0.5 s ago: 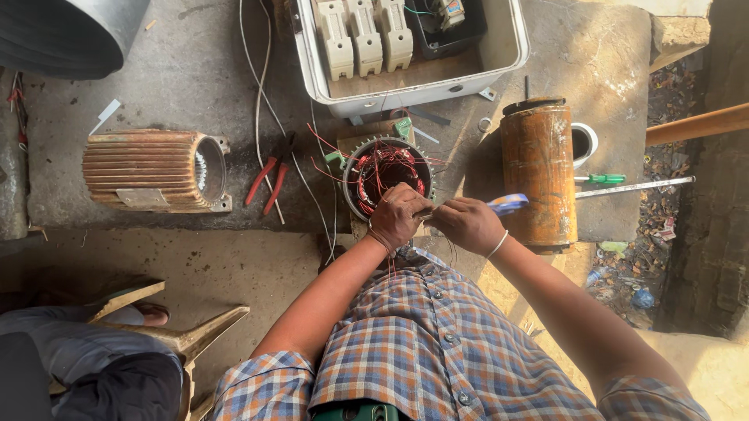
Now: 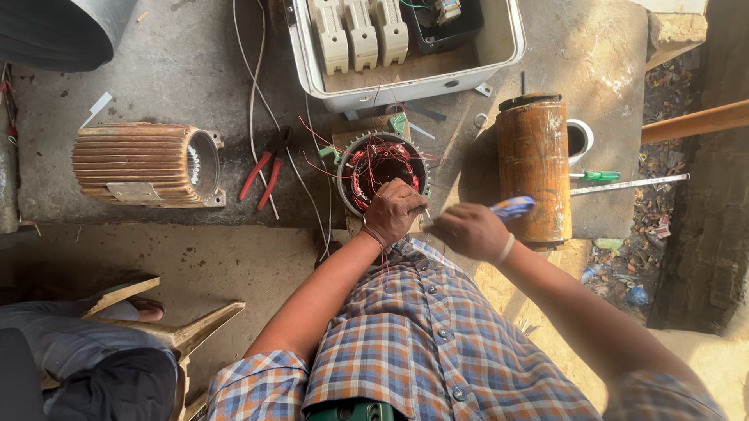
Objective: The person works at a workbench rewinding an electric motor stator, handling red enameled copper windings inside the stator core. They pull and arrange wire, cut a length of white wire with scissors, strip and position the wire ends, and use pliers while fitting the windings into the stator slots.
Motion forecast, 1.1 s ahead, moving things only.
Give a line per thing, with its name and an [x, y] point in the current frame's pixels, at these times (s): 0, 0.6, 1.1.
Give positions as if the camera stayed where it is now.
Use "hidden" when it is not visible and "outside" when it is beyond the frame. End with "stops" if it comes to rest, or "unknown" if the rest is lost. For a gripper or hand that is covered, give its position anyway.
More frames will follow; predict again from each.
blue-handled scissors: [503, 210] [494, 176] [497, 239]

